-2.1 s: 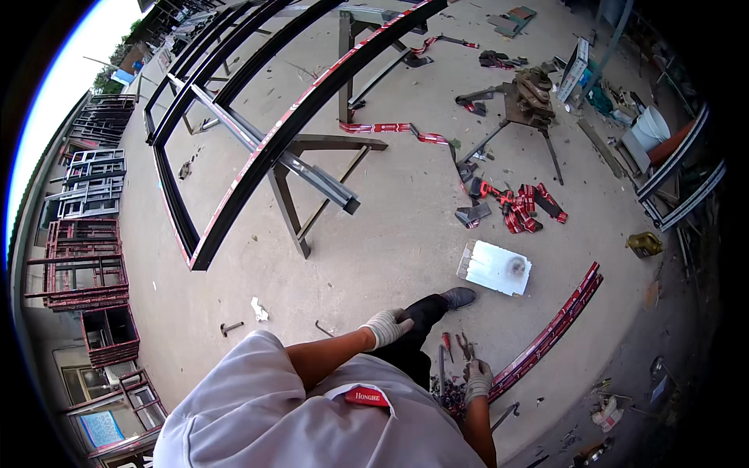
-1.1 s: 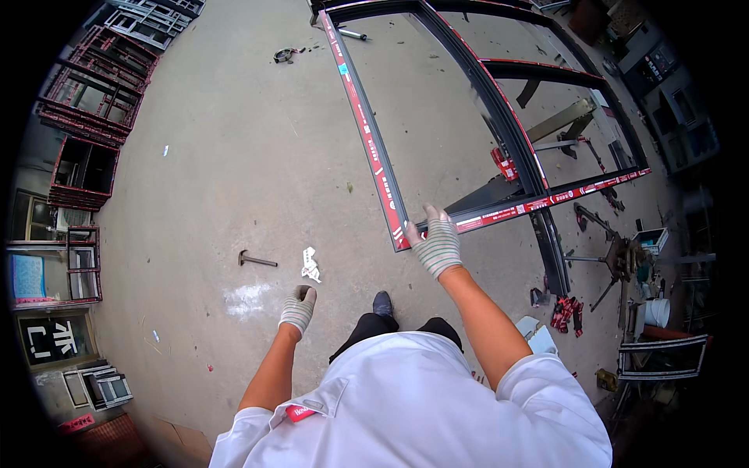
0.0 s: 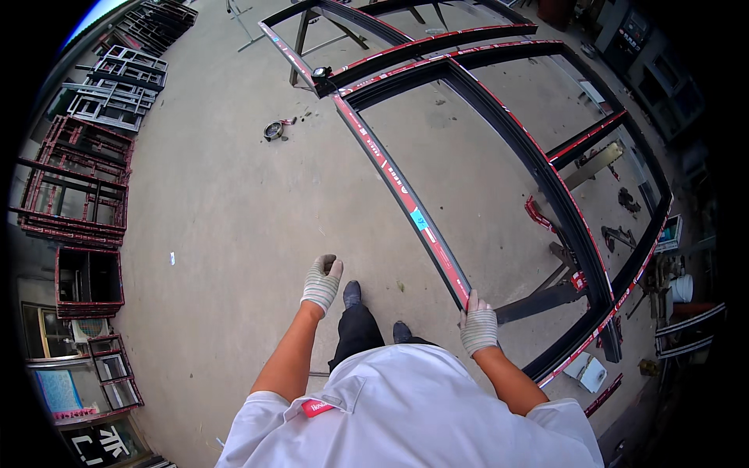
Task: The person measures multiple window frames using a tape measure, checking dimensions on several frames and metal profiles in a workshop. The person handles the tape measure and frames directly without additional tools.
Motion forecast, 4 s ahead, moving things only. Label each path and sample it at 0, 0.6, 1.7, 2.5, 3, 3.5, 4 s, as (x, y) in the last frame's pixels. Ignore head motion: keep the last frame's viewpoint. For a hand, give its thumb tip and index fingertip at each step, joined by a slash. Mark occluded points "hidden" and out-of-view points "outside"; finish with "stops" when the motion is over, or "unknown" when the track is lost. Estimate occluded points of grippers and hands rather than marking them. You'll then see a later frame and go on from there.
black tape measure with green blade: (322, 77) (319, 73) (445, 185) (487, 344) (487, 368) (475, 399) (443, 440)
left hand: (338, 262)/(334, 257) (327, 83)/(305, 77) (436, 197)/(456, 167) (486, 333)/(481, 332) (486, 358)/(481, 353) (553, 317)/(550, 315) (587, 288)/(584, 291)
right hand: (463, 316)/(476, 292) (440, 285)/(457, 269) (435, 191)/(436, 197) (481, 345)/(494, 338) (478, 361)/(496, 357) (443, 392)/(454, 391) (401, 429)/(404, 428)

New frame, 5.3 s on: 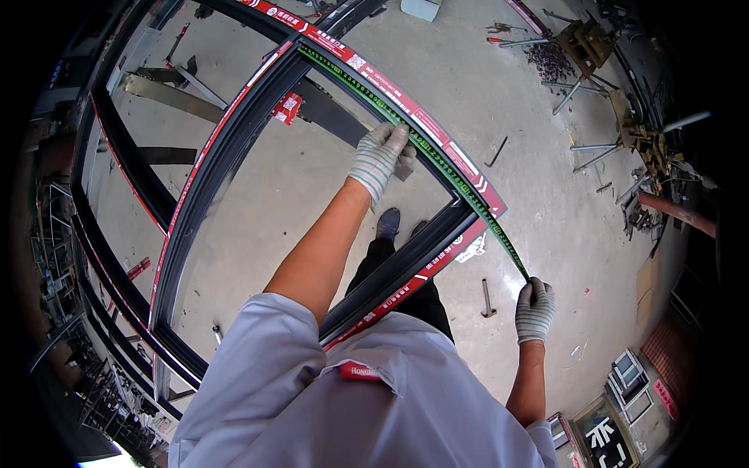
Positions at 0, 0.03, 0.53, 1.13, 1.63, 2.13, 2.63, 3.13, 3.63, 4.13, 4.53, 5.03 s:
black tape measure with green blade: (530, 289) (531, 288) (539, 294) (543, 299) (535, 327) (525, 349) (517, 369) (520, 363) (522, 364) (519, 363) stops
left hand: (405, 128)/(410, 136) (405, 128)/(409, 136) (403, 125)/(401, 130) stops
right hand: (530, 288)/(530, 281) (530, 287)/(531, 281) (533, 290)/(534, 286) (538, 292)/(538, 296) (530, 302)/(528, 310) (518, 307)/(515, 321) (513, 316)/(512, 336) (515, 310)/(516, 331) (518, 308)/(518, 329) (517, 307)/(515, 327) stops

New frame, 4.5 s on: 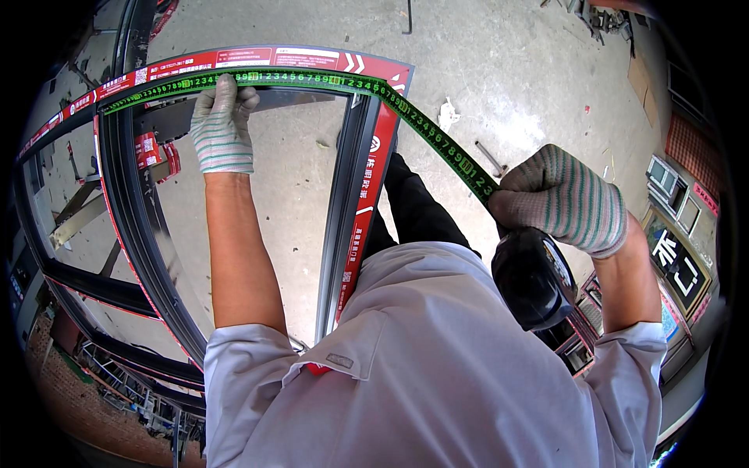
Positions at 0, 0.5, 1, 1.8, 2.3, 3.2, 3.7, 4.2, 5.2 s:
black tape measure with green blade: (532, 278) (527, 274) (515, 263) (487, 356) (472, 384) (410, 423) (388, 448) (382, 458) (386, 452)
left hand: (228, 78)/(233, 80) (231, 77)/(234, 82) (232, 73)/(235, 78) (252, 328)/(261, 319) (285, 379)/(290, 372) (266, 389)/(270, 384) (266, 391)/(271, 388) (270, 395)/(273, 391) (272, 394)/(277, 390)
right hand: (494, 205)/(505, 228) (488, 207)/(500, 225) (483, 208)/(489, 222) (463, 327)/(475, 331) (446, 375)/(456, 374) (383, 427)/(390, 426) (370, 439)/(378, 441) (369, 447)/(373, 449) (374, 440)/(380, 441)

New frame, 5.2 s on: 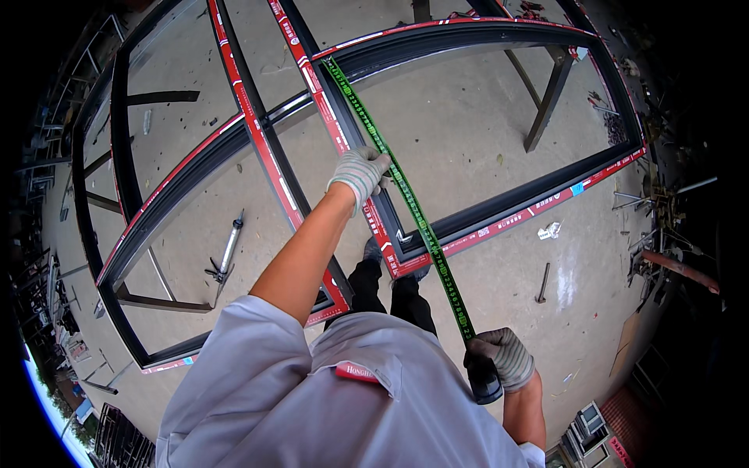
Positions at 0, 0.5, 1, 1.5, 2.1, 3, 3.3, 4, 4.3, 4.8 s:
black tape measure with green blade: (483, 377) (483, 378) (489, 376) (495, 369) (486, 369) (495, 364) stops
left hand: (388, 156)/(386, 165) (391, 158)/(391, 167) (396, 159)/(389, 160) (395, 155)/(388, 159) (391, 151)/(381, 151) (393, 160)/(391, 171) (392, 160)/(390, 169) (393, 156)/(381, 155) stops
right hand: (472, 345)/(469, 357) (472, 348)/(466, 358) (473, 341)/(467, 351) (474, 334)/(469, 344) (468, 334)/(462, 342) (478, 339)/(475, 351) (476, 338)/(472, 350) (470, 331)/(464, 341) (469, 330)/(465, 341) (472, 329)/(471, 343)

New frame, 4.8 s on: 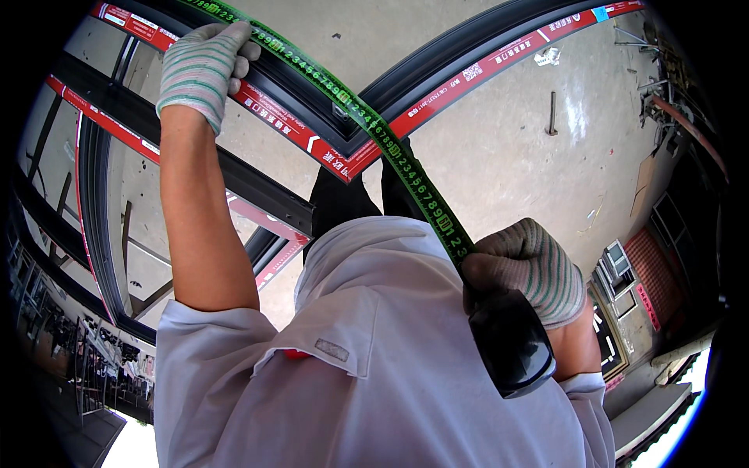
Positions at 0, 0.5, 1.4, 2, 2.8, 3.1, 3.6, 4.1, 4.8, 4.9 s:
black tape measure with green blade: (510, 344) (509, 351) (502, 355) (500, 350) (492, 353) (489, 356) (481, 359) (480, 360) (478, 357) (475, 349)
left hand: (250, 20)/(240, 26) (246, 23)/(234, 28) (240, 25)/(233, 31) (238, 25)/(233, 32) (243, 25)/(231, 30) (241, 25)/(233, 32) (244, 25)/(232, 32) (242, 25)/(232, 33) (246, 24)/(240, 34) (244, 27)/(246, 40)
right hand: (473, 268)/(474, 295) (462, 273)/(455, 287) (463, 282)/(467, 308) (459, 283)/(473, 309) (455, 294)/(443, 307) (450, 288)/(462, 313) (452, 294)/(445, 308) (450, 291)/(446, 310) (444, 280)/(445, 303) (443, 276)/(443, 298)

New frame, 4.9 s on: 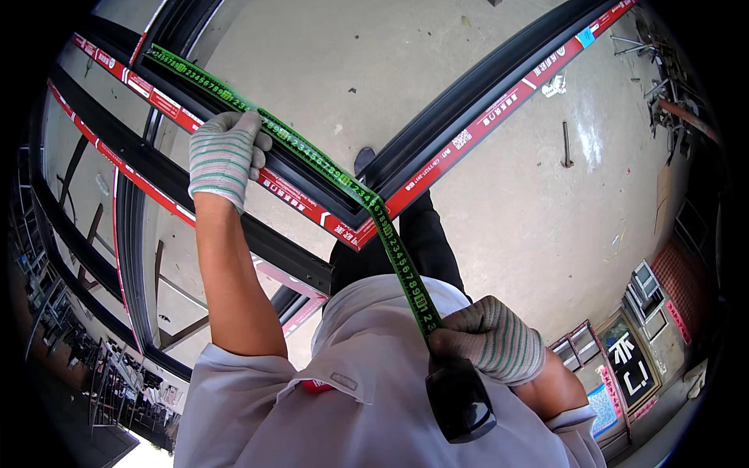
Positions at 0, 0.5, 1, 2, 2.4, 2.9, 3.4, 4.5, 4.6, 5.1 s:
black tape measure with green blade: (459, 400) (481, 364) (581, 294) hidden hidden hidden hidden hidden hidden hidden
left hand: (255, 110)/(259, 121) (262, 111)/(269, 118) (319, 20)/(324, 39) unknown
right hand: (434, 337)/(435, 356) (455, 321)/(450, 332) (576, 258)/(566, 266) (667, 60)/(670, 75) unknown

